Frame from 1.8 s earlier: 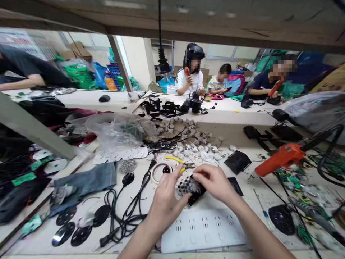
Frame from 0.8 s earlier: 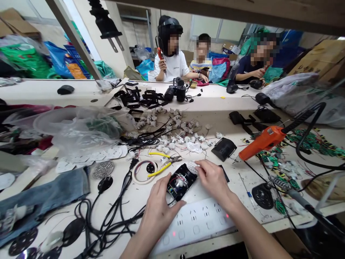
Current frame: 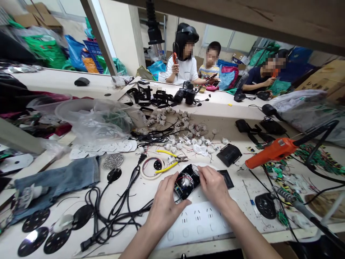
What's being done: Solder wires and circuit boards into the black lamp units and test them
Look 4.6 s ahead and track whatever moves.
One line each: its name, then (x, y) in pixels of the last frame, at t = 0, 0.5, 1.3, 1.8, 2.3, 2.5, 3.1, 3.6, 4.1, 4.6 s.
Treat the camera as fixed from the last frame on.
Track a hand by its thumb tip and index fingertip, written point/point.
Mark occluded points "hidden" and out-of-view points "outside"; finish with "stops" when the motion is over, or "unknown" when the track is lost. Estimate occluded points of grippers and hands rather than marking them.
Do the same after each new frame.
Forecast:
motor assembly with round patterned disc: (195, 171) (194, 172) (194, 172) (192, 173) (190, 170) (188, 171) (187, 172) (187, 169) (187, 178) (184, 182)
left hand: (185, 199)/(179, 173) (184, 197)/(177, 173) (185, 196)/(176, 172) (184, 198)/(173, 170) (184, 201)/(168, 174) (184, 202)/(169, 175) (182, 198)/(172, 177) (182, 198)/(170, 175) (181, 197)/(179, 183) (182, 197)/(180, 181)
right hand: (201, 171)/(196, 172) (202, 174)/(194, 168) (206, 176)/(195, 165) (207, 178)/(195, 165) (207, 179)/(196, 166) (206, 181)/(194, 168) (202, 179)/(195, 168) (205, 183)/(197, 175) (200, 183)/(195, 183) (194, 180)/(187, 181)

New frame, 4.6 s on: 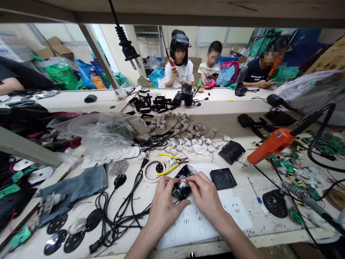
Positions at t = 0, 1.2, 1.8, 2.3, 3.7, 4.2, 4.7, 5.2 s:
gray and black soldering iron: (316, 208) (316, 208) (325, 216) (250, 221) (206, 225) (206, 226) (201, 207) (195, 196)
left hand: (183, 198)/(180, 182) (173, 186)/(175, 186) (179, 190)/(175, 187) (177, 185)/(177, 188) (176, 187)/(176, 191) (177, 187)/(175, 192) (183, 192)/(183, 196) (183, 192)/(182, 198)
right hand: (193, 181)/(186, 182) (224, 194)/(220, 194) (304, 203)/(312, 195) (231, 220)/(227, 204) (196, 221)/(188, 207) (198, 223)/(188, 210) (190, 194)/(182, 189) (196, 185)/(188, 182)

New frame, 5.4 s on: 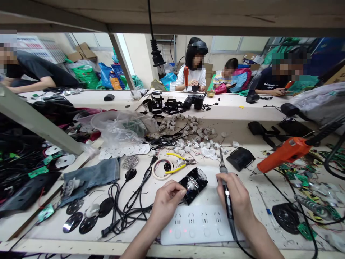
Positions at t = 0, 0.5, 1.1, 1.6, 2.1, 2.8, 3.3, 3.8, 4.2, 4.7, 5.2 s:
black lamp housing: (193, 185) (193, 185) (189, 184) (194, 184) (205, 188) (202, 189) (196, 183) (201, 176) (187, 173) stops
gray and black soldering iron: (226, 191) (213, 203) (197, 196) (216, 196) (258, 223) (262, 225) (256, 221) (269, 230) (278, 234) (272, 225) outside
motor assembly with round patterned disc: (192, 183) (192, 183) (188, 183) (202, 176) (244, 195) (244, 193) (242, 191) (251, 197) (259, 196) (258, 195) (272, 206)
small green and tan circuit board with wires: hidden hidden hidden hidden hidden (214, 191) (210, 183) hidden hidden hidden hidden
black power cord with plug: (126, 218) (126, 218) (126, 218) (126, 218) (126, 218) (126, 218) (126, 218) (126, 218) (149, 205) (161, 202) (193, 197)
left hand: (186, 190)/(185, 195) (183, 185)/(182, 190) (180, 187)/(181, 190) (183, 177)/(184, 182) (237, 195)/(234, 201) (198, 204)/(200, 203) (198, 194)/(194, 198) (229, 191)/(225, 190) (244, 193)/(240, 199) (244, 189)/(244, 191) (278, 215)/(276, 218)
right hand: (220, 183)/(214, 177) (212, 195)/(205, 189) (198, 188)/(191, 182) (210, 185)/(208, 182) (256, 209)/(246, 201) (255, 208)/(248, 201) (252, 205)/(244, 198) (264, 216)/(254, 208) (272, 217)/(263, 210) (269, 211)/(258, 204) (282, 248)/(276, 239)

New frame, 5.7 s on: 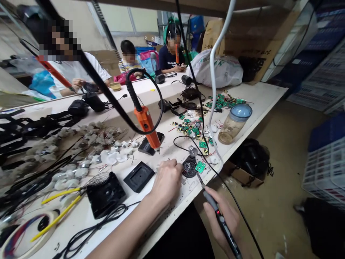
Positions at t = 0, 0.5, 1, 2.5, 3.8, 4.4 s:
gray and black soldering iron: (217, 212) (213, 212) (212, 207) (209, 208) (205, 201) (209, 200)
right hand: (208, 203)/(205, 190) (202, 198)/(199, 190) (200, 193)/(197, 187) (197, 193)/(194, 186) (197, 192)/(194, 186) (200, 192)/(198, 185)

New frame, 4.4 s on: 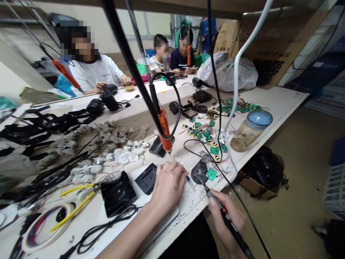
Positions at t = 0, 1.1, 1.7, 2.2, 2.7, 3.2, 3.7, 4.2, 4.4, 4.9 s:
gray and black soldering iron: (222, 211) (178, 204) (170, 188) (109, 218) outside (152, 181) (155, 179) (157, 177) stops
motor assembly with round patterned disc: hidden (158, 188) (162, 186) (95, 214) outside (142, 178) (145, 176) stops
small green and tan circuit board with wires: hidden (144, 190) (140, 196) (50, 241) (85, 232) (111, 224) (131, 219) (134, 221) stops
black power cord with plug: (116, 219) outside outside outside outside outside outside stops
left hand: (185, 172)/(185, 177) (131, 171)/(136, 179) (130, 173)/(137, 180) (58, 198)/(69, 204) outside (134, 188)/(138, 193) (135, 190)/(138, 193) (140, 191)/(138, 195) (140, 190)/(139, 196) (141, 192)/(143, 198)
right hand: (213, 200)/(210, 193) (173, 202)/(167, 194) (166, 191)/(154, 181) (106, 221)/(76, 211) outside (147, 184)/(132, 171) (152, 182)/(137, 170) (154, 183)/(140, 168) stops

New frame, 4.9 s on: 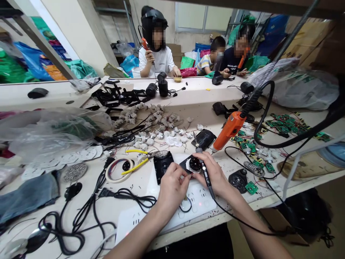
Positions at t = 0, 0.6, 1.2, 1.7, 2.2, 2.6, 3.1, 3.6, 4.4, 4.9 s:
gray and black soldering iron: (205, 170) (205, 170) (206, 173) (249, 207) (231, 204) (228, 200) (229, 198) (236, 197) (231, 196) (230, 196)
right hand: (197, 171)/(193, 155) (198, 171)/(193, 155) (199, 173)/(194, 157) (245, 207)/(233, 189) (218, 196)/(210, 187) (214, 193)/(207, 184) (214, 189)/(207, 181) (225, 187)/(215, 182) (218, 185)/(210, 180) (217, 185)/(209, 180)

